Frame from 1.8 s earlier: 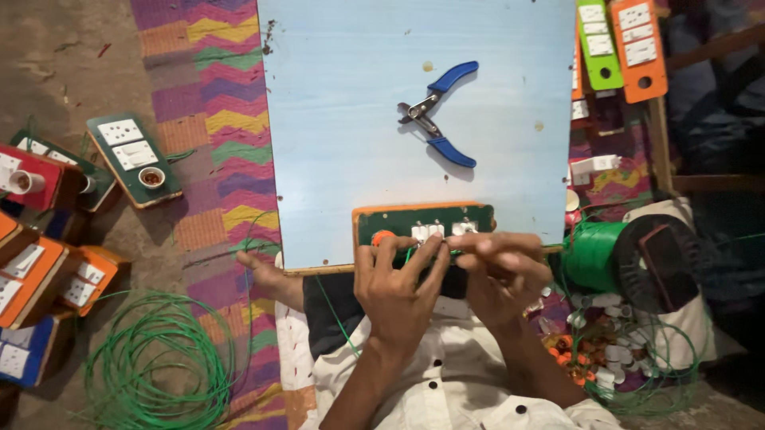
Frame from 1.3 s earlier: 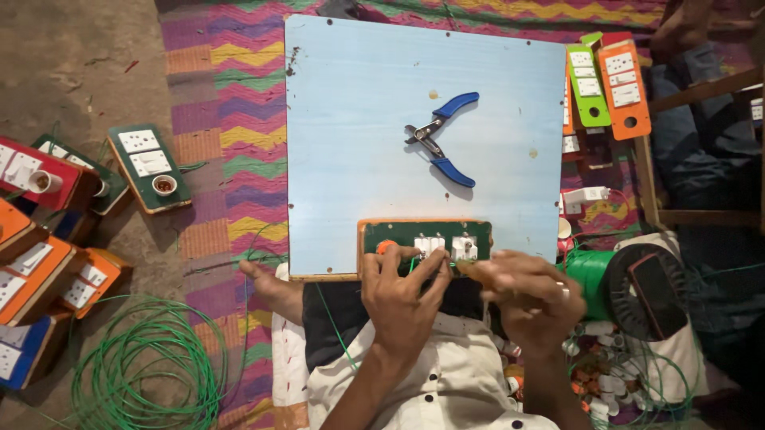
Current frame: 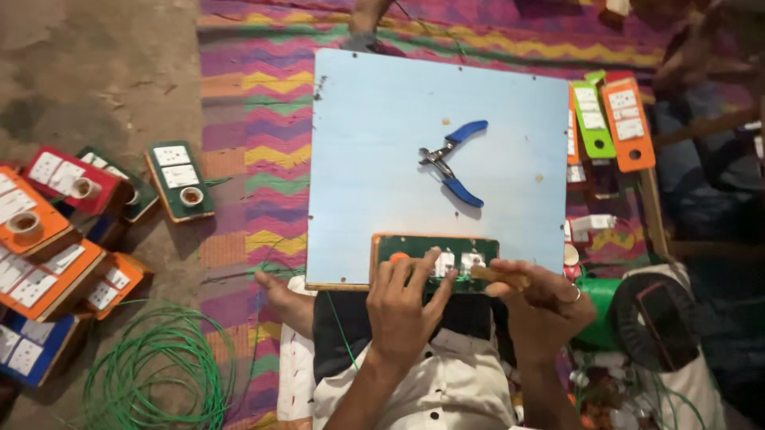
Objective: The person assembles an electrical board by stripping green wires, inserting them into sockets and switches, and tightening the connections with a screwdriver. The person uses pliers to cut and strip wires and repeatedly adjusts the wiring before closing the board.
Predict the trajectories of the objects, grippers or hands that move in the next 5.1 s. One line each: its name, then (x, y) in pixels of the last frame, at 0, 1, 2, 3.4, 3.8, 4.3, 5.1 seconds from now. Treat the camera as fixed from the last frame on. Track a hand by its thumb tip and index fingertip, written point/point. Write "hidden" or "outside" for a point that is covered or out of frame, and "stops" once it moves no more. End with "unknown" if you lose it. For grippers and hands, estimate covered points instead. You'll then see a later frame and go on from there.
green switch panel: (438, 262) (437, 261) (437, 262) (402, 346) (422, 326) (467, 382) (469, 243)
yellow-handled screwdriver: (488, 275) (477, 273) (460, 277) (399, 244) stops
left hand: (447, 275)/(439, 257) (438, 275)/(437, 261) (440, 276)/(439, 257) (422, 338)/(432, 314) (413, 317)/(439, 297) (477, 404)/(510, 390) (437, 277)/(437, 262)
right hand: (485, 281)/(510, 262) (472, 289)/(476, 269) (460, 289)/(459, 266) (439, 338)/(474, 336) (480, 387)/(496, 375) outside (459, 271)/(501, 229)

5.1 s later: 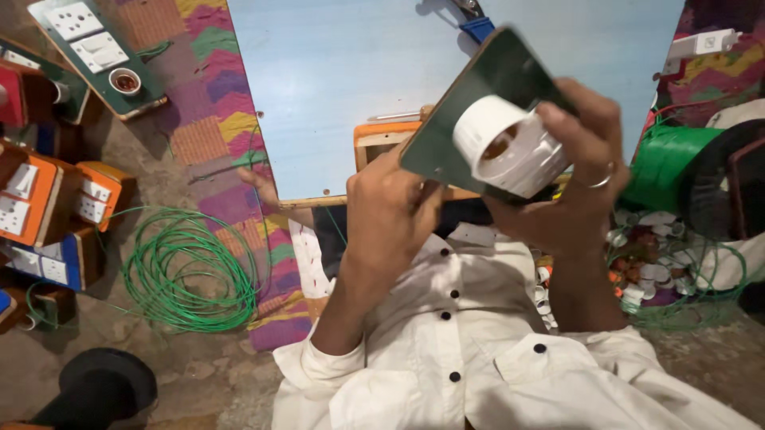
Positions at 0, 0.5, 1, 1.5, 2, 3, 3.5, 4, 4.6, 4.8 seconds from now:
green switch panel: (496, 125) (467, 142) (419, 155) (393, 154) (394, 165) (351, 6) (197, 201) outside outside outside
short orange wooden box: (385, 146) (385, 146) (385, 146) (445, 127) (443, 126) (416, 75) (197, 231) outside hidden hidden
long orange switch panel: outside outside outside outside outside (502, 145) (477, 146) (472, 152) (458, 181) (458, 181)
long orange wooden box: hidden hidden hidden hidden hidden hidden (396, 94) (387, 103) (411, 144) (411, 144)
light blue work board: (442, 66) (442, 66) (442, 66) (442, 66) (442, 66) (442, 66) (442, 66) (442, 66) outside (456, 3)
left hand: (447, 175)/(447, 157) (435, 198)/(441, 176) (456, 200)/(434, 130) (430, 192)/(420, 126) (431, 194)/(429, 122) (380, 89)/(334, 13) (162, 214)/(152, 215) outside (270, 66)/(262, 46) (225, 88)/(234, 59)
right hand: (479, 164)/(552, 108) (466, 197)/(497, 121) (471, 212)/(473, 129) outside outside (529, 167)/(531, 120) (550, 129)/(575, 77) (555, 139)/(578, 76) (628, 53)/(604, 53) (660, 73)/(634, 67)

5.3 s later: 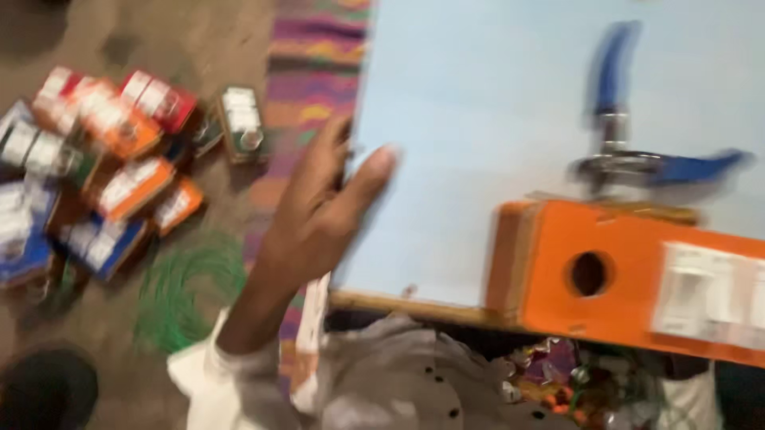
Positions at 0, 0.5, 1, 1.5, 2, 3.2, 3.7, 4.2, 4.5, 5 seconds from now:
long orange switch panel: (651, 281) (651, 281) (651, 281) (651, 281) (651, 281) (651, 281) (651, 281) (651, 281) (651, 281) (460, 246)
light blue work board: (586, 131) (525, 85) (485, 132) (463, 150) (444, 148) (452, 163) stops
white bulb holder collar: hidden hidden hidden hidden hidden hidden (555, 388) (405, 300) (393, 299) (428, 301)
orange bulb holder base: hidden hidden hidden hidden hidden hidden (554, 384) (437, 324) (390, 300) (382, 285)
left hand: (387, 157)/(386, 125) (395, 87)/(373, 43) (359, 167)/(363, 169) (328, 160)/(338, 161) (318, 237)/(311, 235) (282, 341)/(291, 330) (490, 381)/(494, 371) (399, 294)/(417, 282) (375, 287)/(399, 283) (387, 293)/(385, 271)
right hand: (729, 266)/(720, 251) (707, 242)/(706, 227) (615, 235)/(622, 212) (545, 207)/(549, 201) (577, 217)/(553, 208) (523, 370)/(517, 365) (568, 381)/(523, 386) (410, 320)/(412, 279) (397, 322)/(392, 274) (435, 278)/(434, 229)

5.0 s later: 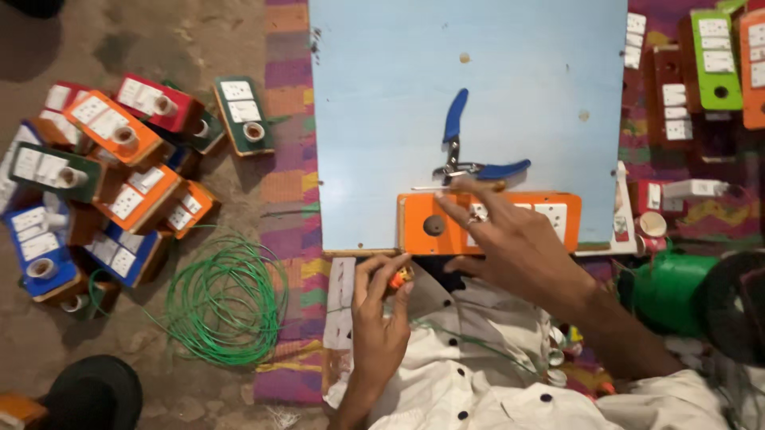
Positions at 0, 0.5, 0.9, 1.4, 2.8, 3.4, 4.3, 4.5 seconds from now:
long orange switch panel: (490, 223) (465, 303) (435, 291) (421, 299) (459, 310) (450, 323) (451, 330) (451, 322)
white bulb holder collar: (454, 293) (507, 296) (458, 292) (445, 294) (482, 281) (463, 283) (467, 307) (464, 312)
orange bulb holder base: (400, 277) (421, 282) (429, 273) (408, 280) (457, 287) (440, 281) (443, 307) (444, 304)
left hand: (407, 286)/(403, 261) (422, 292)/(406, 267) (416, 290)/(413, 262) (387, 305)/(407, 257) (443, 297)/(469, 262) (423, 299)/(452, 259) (427, 321)/(461, 287) (431, 321)/(456, 286)
right hand: (462, 264)/(456, 209) (479, 336)/(477, 258) (436, 315)/(425, 262) (451, 285)/(423, 254) (498, 259)/(492, 274) (473, 311)/(464, 250) (471, 330)/(462, 304) (473, 305)/(480, 320)

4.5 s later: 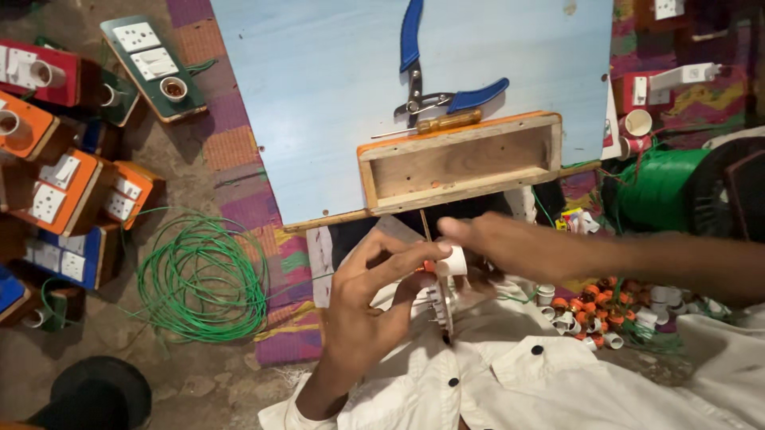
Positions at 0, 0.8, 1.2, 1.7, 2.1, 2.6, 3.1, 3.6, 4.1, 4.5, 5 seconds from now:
blue-handled pliers: (428, 88) (428, 88) (428, 88) (428, 88) (428, 88) (428, 88) (428, 88) (428, 88) (428, 88) (452, 24) (513, 258)
long orange switch panel: (440, 287) (445, 288) (444, 286) (444, 282) (404, 261) (462, 165) (441, 170) (442, 169) (428, 170) stops
white bulb holder collar: (452, 259) (465, 258) (467, 263) (467, 253) (360, 237) hidden hidden hidden hidden hidden hidden
orange bulb holder base: (429, 265) (445, 273) (445, 270) (442, 259) (423, 223) (400, 181) (383, 186) (384, 186) (360, 187) stops
long green wire strand: (502, 299) (502, 299) (502, 299) (502, 299) (502, 299) (502, 299) (502, 299) (502, 299) (390, 269) (452, 217) (424, 245)
left hand: (417, 283)/(440, 245) (427, 288)/(458, 256) (427, 286)/(454, 254) (431, 274)/(459, 240) (365, 267)/(324, 231) (411, 192)/(382, 150) (404, 210)/(367, 172) (349, 244)/(341, 223) (469, 291)/(481, 280) (402, 253)/(411, 227) (378, 265)/(392, 240)
right hand: (461, 251)/(470, 264) (455, 264)/(444, 258) (463, 281)/(452, 233) (464, 274)/(463, 233) (457, 332)/(432, 239) (534, 157)/(566, 105) (521, 154)/(527, 111) (521, 154)/(527, 113) (544, 138)/(506, 95) (460, 63)/(465, 7) (513, 297)/(497, 270)

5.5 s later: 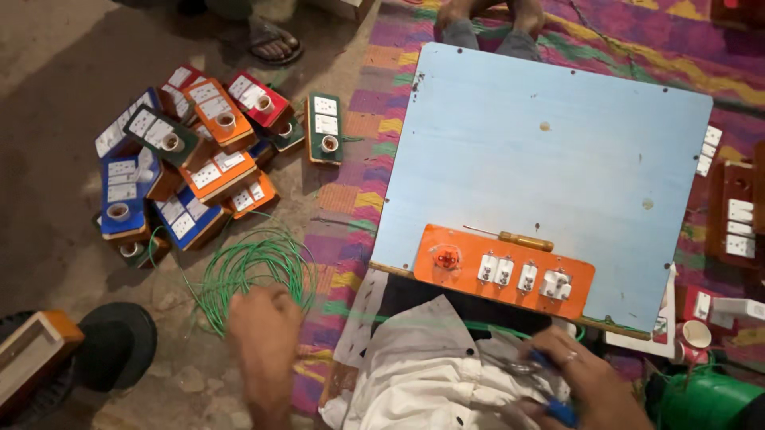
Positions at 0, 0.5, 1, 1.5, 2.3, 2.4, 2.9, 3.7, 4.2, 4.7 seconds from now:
yellow-handled screwdriver: (516, 239) (516, 239) (516, 239) (516, 239) (516, 239) (504, 241) (696, 345) (582, 356) (579, 360) (585, 355)
blue-handled pliers: (535, 376) (389, 399) (401, 376) (468, 314) (544, 178) (537, 168) (537, 168) (537, 168) hidden hidden
long green wire strand: (418, 320) (495, 310) (359, 254) (458, 279) (509, 281) (512, 284) (544, 303) (538, 301) (509, 303) (512, 296)
left hand: (279, 294)/(286, 286) (465, 317)/(461, 326) (352, 249)/(365, 253) (445, 296)/(440, 288) (527, 303)/(504, 280) (525, 300)/(506, 280) (556, 326)/(534, 310) (536, 321)/(535, 311) (513, 333)/(529, 317) (513, 326)/(534, 302)
right hand: (523, 397)/(522, 351) (433, 390)/(419, 340) (419, 403)/(391, 348) (457, 331)/(469, 284) (527, 224)/(544, 192) (519, 235)/(517, 221) (660, 328)/(719, 322) (584, 413)/(604, 400) (585, 429)/(601, 414) (625, 420)/(630, 411)

